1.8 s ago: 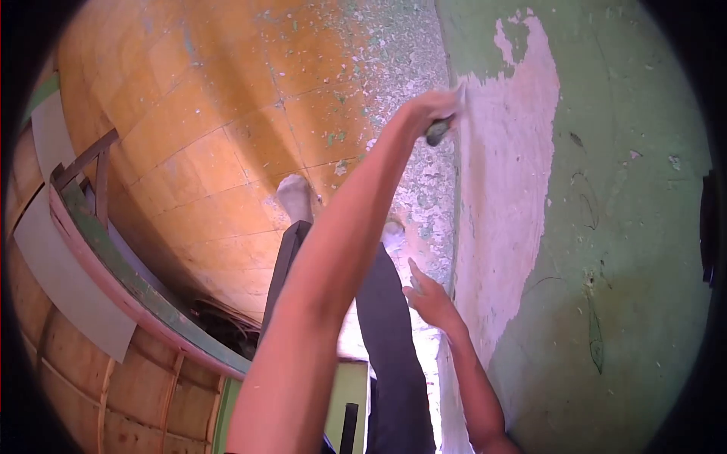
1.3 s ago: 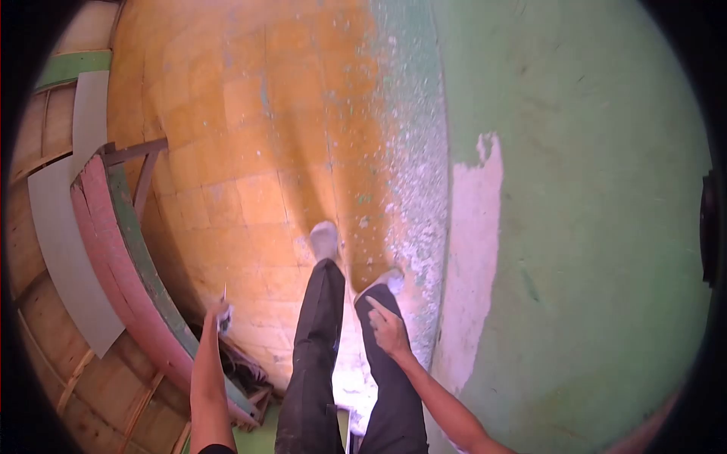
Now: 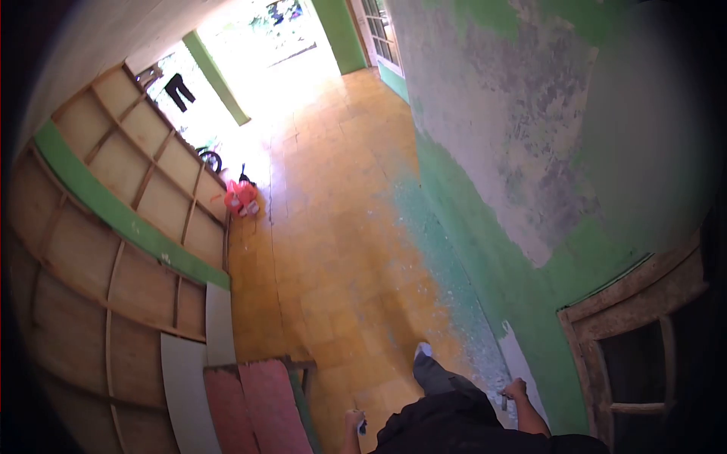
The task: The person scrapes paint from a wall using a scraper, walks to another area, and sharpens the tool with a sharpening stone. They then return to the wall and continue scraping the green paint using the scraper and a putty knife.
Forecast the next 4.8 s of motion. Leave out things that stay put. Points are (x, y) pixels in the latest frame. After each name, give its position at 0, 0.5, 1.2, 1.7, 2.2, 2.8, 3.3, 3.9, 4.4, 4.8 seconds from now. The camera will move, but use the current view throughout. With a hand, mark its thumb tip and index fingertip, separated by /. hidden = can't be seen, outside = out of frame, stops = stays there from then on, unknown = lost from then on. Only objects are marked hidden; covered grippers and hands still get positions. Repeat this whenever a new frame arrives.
metal paint scraper with green handle: (359, 420) (332, 363) (385, 253) (471, 335) (488, 334) (516, 277) (514, 274) (514, 279) hidden hidden
small gray abrasive piece (sandpaper or sharpening stone): (504, 401) (475, 336) (399, 423) (466, 352) (480, 351) (484, 344) (520, 363) (514, 344) (507, 337) (509, 347)
left hand: (363, 411)/(363, 415) (341, 355)/(338, 360) (389, 258)/(382, 257) (460, 349)/(463, 342) (472, 346)/(478, 339) (516, 275)/(518, 277) (517, 275)/(516, 272) (517, 279)/(515, 278) (517, 272)/(516, 271) (518, 265)/(516, 266)
right hand: (499, 392)/(514, 386) (476, 325)/(482, 324) (412, 416)/(408, 420) (479, 344)/(469, 350) (477, 345)/(474, 342) (487, 342)/(483, 341) (519, 355)/(518, 354) (514, 342)/(515, 343) (507, 336)/(506, 335) (510, 341)/(507, 339)

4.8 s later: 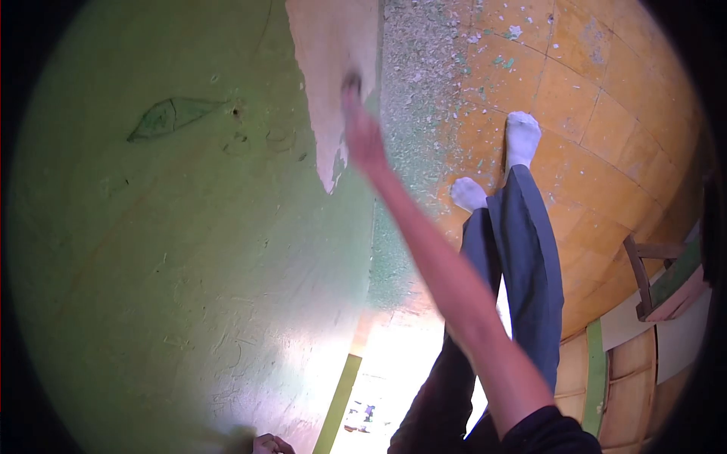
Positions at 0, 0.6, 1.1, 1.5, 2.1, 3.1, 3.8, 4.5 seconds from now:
metal paint scraper with green handle: hidden hidden hidden hidden hidden (282, 450) (350, 452) hidden
small gray abrasive piece (sandpaper or sharpening stone): (352, 85) (343, 30) (340, 95) (340, 92) (364, 62) (337, 159) (645, 390) hidden
left hand: (269, 438)/(276, 448) (273, 438)/(278, 445) (270, 438)/(274, 445) (278, 438)/(281, 448) (271, 439)/(276, 445) (275, 439)/(278, 446) (360, 453)/outside unknown
right hand: (341, 112)/(348, 107) (326, 33)/(322, 57) (326, 106)/(332, 96) (326, 111)/(333, 103) (365, 64)/(360, 70) (338, 186)/(339, 160) (641, 393)/(655, 377) unknown

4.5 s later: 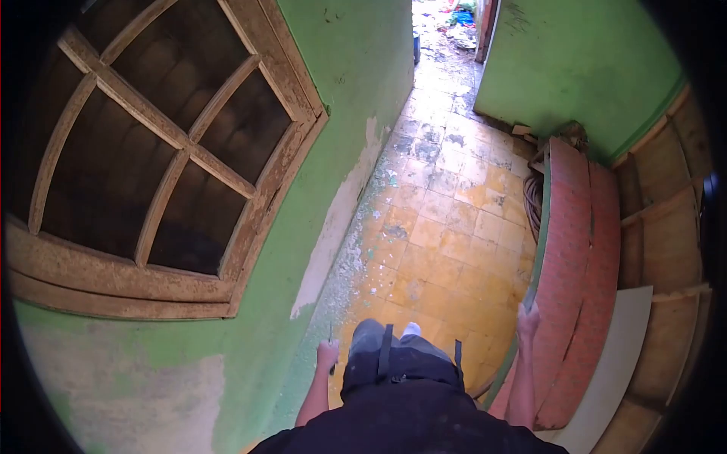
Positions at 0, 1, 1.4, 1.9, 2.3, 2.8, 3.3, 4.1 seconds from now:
metal paint scraper with green handle: (331, 346) (467, 166) (469, 110) (439, 89) (426, 69) (397, 76) (392, 92) (393, 117)
small gray abrasive piece (sandpaper or sharpening stone): (528, 301) (481, 166) (474, 110) (425, 88) (414, 87) (439, 133) (450, 106) (440, 110)
left hand: (337, 341)/(337, 351) (475, 162)/(477, 171) (470, 104)/(474, 111) (434, 85)/(444, 92) (414, 80)/(421, 88) (437, 130)/(435, 137) (448, 102)/(451, 106) (436, 107)/(440, 109)
right hand: (522, 305)/(527, 300) (481, 170)/(477, 168) (489, 111)/(485, 110) (453, 90)/(447, 87) (430, 69)/(431, 73) (400, 76)/(395, 79) (395, 92)/(390, 94) (395, 118)/(390, 119)

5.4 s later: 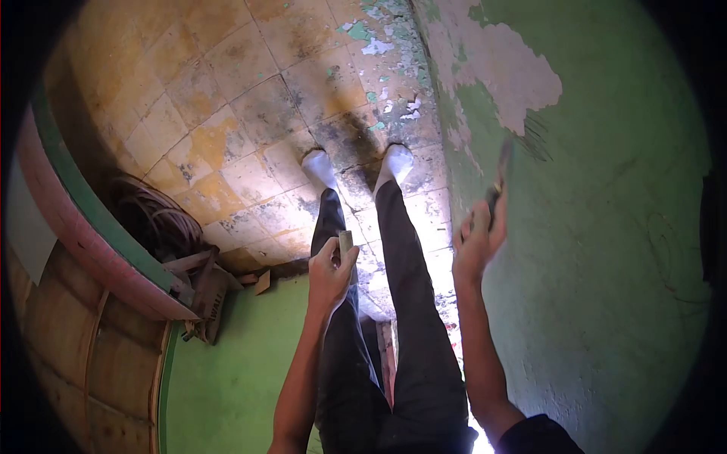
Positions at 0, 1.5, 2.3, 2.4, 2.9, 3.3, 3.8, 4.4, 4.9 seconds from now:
metal paint scraper with green handle: (495, 191) (465, 116) (490, 121) (485, 115) (510, 162) (523, 195) (521, 177) (523, 178) (531, 171)
small gray abrasive piece (sandpaper or sharpening stone): (345, 246) (346, 233) (346, 230) (346, 229) (354, 230) (394, 192) (533, 165) (543, 165) (545, 150)
left hand: (357, 249)/(347, 252) (355, 236)/(343, 241) (354, 235)/(343, 240) (355, 234)/(342, 240) (363, 233)/(350, 240) (411, 199)/(393, 176) (530, 178)/(539, 130) (543, 184)/(539, 168) (541, 174)/(540, 161)
right hand: (482, 203)/(497, 183) (467, 103)/(459, 110) (491, 105)/(489, 115) (488, 102)/(485, 113) (506, 149)/(490, 157) (515, 194)/(527, 163) (514, 171)/(514, 149) (524, 190)/(515, 166) (535, 161)/(529, 133)

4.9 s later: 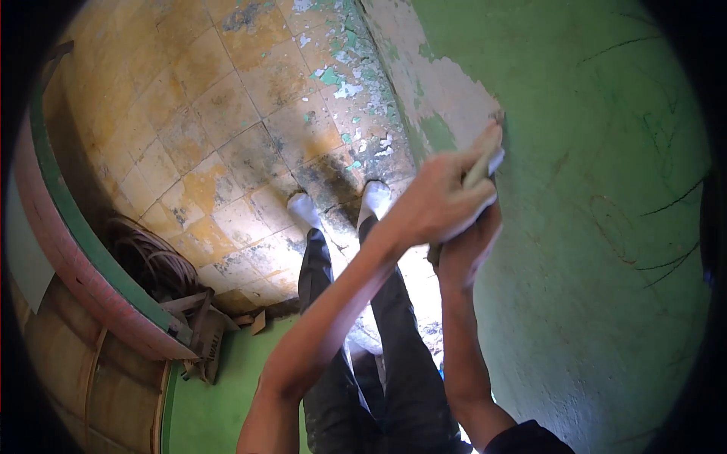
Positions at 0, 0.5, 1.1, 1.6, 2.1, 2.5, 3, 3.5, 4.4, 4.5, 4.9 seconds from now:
metal paint scraper with green handle: (473, 187) (458, 146) (444, 129) (442, 131) (427, 108) (432, 117) (417, 101) (424, 103) (441, 113) (435, 99) (413, 69)
small gray abrasive piece (sandpaper or sharpening stone): (484, 166) (468, 103) (452, 90) (450, 98) (427, 74) (431, 85) (416, 72) (421, 73) (448, 89) (441, 64) (421, 27)
left hand: (480, 187)/(483, 177) (473, 132)/(473, 135) (460, 113)/(461, 119) (451, 119)/(452, 124) (434, 92)/(436, 102) (436, 100)/(439, 108) (424, 82)/(425, 92) (427, 90)/(431, 96) (454, 102)/(458, 93) (443, 84)/(445, 87) (426, 45)/(425, 55)
right hand: (471, 177)/(469, 154) (456, 146)/(451, 131) (439, 124)/(433, 114) (433, 114)/(428, 112) (415, 91)/(408, 96) (421, 97)/(414, 93) (412, 86)/(411, 78) (411, 94)/(407, 97) (429, 97)/(425, 92) (424, 87)/(418, 86) (400, 54)/(396, 56)

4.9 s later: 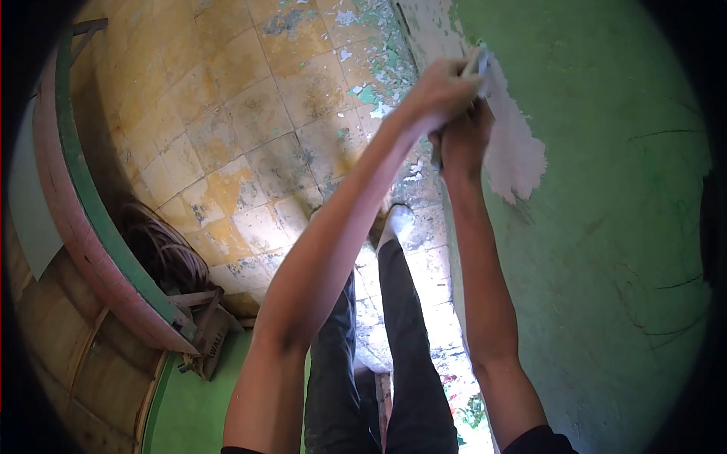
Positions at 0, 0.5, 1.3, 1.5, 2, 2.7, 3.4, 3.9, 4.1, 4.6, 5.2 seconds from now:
metal paint scraper with green handle: (463, 108) (470, 134) (457, 107) (478, 145) (493, 231) (511, 217) (487, 146) (496, 185) (486, 146) (453, 55) (460, 365)
small gray abrasive piece (sandpaper or sharpening stone): (476, 65) (479, 101) (467, 66) (485, 104) (476, 198) (528, 186) (497, 98) (510, 140) (498, 102) (460, 23) (254, 322)
left hand: (479, 85)/(476, 95) (482, 116)/(480, 123) (470, 95)/(468, 102) (491, 129)/(487, 133) (485, 215)/(483, 172) (527, 203)/(519, 201) (500, 124)/(500, 135) (508, 159)/(508, 158) (500, 125)/(500, 132) (469, 39)/(468, 45) (252, 317)/(249, 306)
right hand: (452, 91)/(447, 91) (462, 111)/(454, 103) (451, 98)/(445, 93) (468, 128)/(465, 120) (489, 234)/(490, 213) (515, 206)/(512, 177) (482, 132)/(479, 115) (499, 161)/(499, 138) (481, 124)/(482, 108) (456, 37)/(446, 35) (455, 332)/(458, 324)

